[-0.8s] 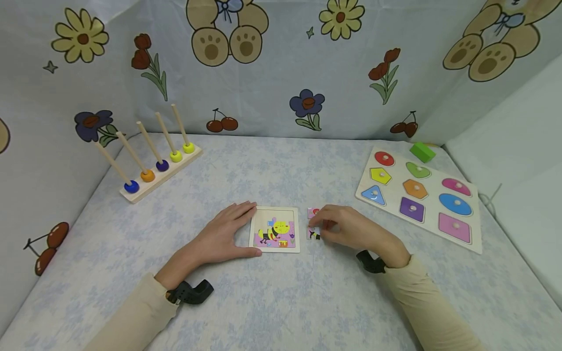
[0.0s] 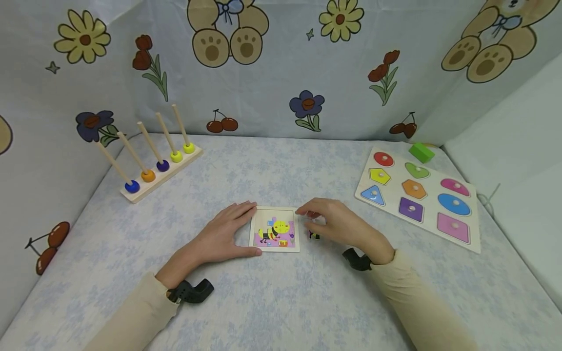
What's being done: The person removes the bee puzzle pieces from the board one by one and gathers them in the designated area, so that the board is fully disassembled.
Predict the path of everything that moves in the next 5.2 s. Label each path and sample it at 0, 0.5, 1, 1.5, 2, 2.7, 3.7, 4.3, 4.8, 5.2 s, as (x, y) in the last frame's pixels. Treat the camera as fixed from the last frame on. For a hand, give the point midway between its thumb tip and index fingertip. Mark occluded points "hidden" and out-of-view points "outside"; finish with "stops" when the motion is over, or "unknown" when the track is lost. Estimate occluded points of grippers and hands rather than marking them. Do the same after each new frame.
puzzle piece with blue wing and striped bee body: (274, 228) (274, 228) (274, 228) (274, 228) (272, 229) (274, 228) (274, 228) (277, 226) (279, 226) (286, 225)
right hand: (305, 222) (287, 222) (278, 226) (277, 228) (276, 227) (275, 229) (277, 230) (279, 227) (283, 226) (289, 226)

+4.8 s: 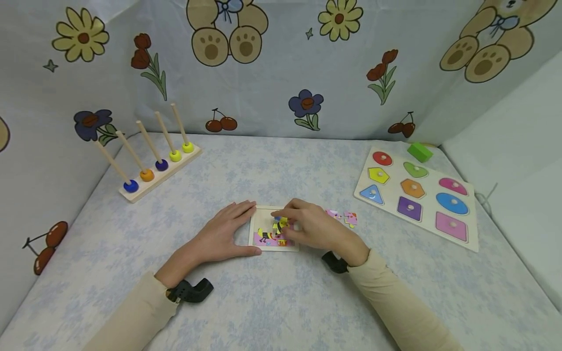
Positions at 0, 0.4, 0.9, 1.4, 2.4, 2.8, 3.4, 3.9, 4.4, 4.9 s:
puzzle piece with blue wing and striped bee body: (278, 225) (286, 225) (300, 222) (314, 222) (330, 231) (332, 233) (333, 234) (331, 234) hidden hidden
right hand: (282, 225) (289, 225) (302, 223) (316, 224) (334, 232) (337, 234) (338, 237) (331, 227) (309, 221) (292, 224)

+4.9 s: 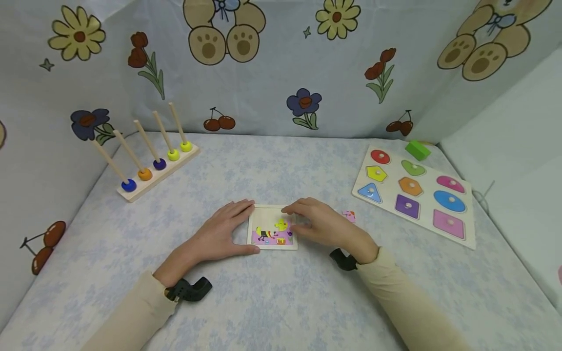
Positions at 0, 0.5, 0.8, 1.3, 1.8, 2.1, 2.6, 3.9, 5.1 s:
puzzle piece with yellow bee face: (284, 225) (284, 225) (283, 225) (283, 225) (282, 225) (282, 224) (282, 224) (287, 223) (323, 223)
right hand: (290, 223) (289, 227) (289, 228) (288, 227) (287, 227) (288, 227) (290, 225) (296, 225) (332, 227)

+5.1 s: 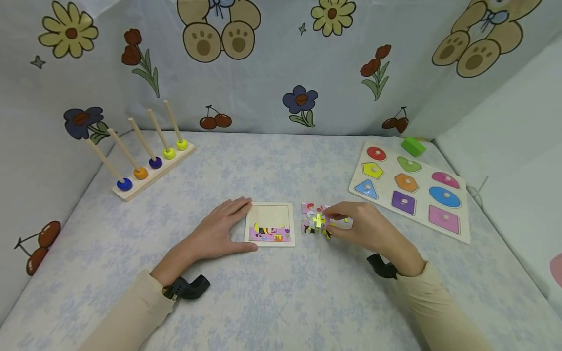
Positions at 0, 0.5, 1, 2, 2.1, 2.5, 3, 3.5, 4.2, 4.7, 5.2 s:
puzzle piece with yellow bee face: (320, 220) (334, 222) (341, 226) (345, 230) stops
right hand: (329, 224) (343, 227) (350, 231) (353, 235) (353, 236) (352, 231) (321, 221) (276, 227) (262, 232) stops

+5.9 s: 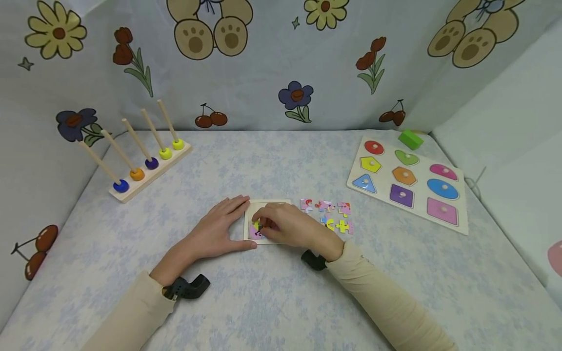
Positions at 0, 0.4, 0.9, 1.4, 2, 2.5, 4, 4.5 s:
pink corner puzzle piece with bee rear and leg: (256, 229) (257, 228) (259, 228) (261, 228) (278, 226) (287, 233) (309, 244) (307, 244)
right hand: (261, 228) (262, 226) (265, 225) (268, 226) (285, 223) (293, 231) (314, 242) (312, 239)

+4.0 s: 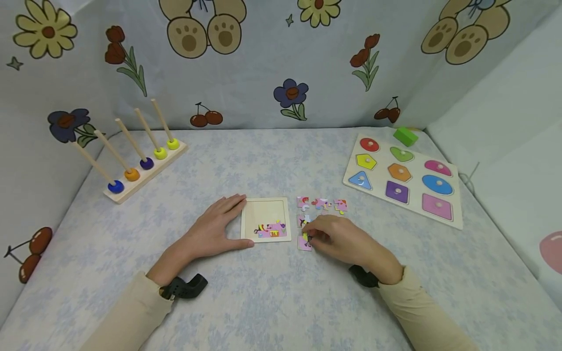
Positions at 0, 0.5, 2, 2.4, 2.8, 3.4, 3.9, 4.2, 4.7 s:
right hand: (311, 240) (308, 236) (269, 235) (270, 234) (270, 231) (272, 230) (273, 230) (274, 231) (279, 228)

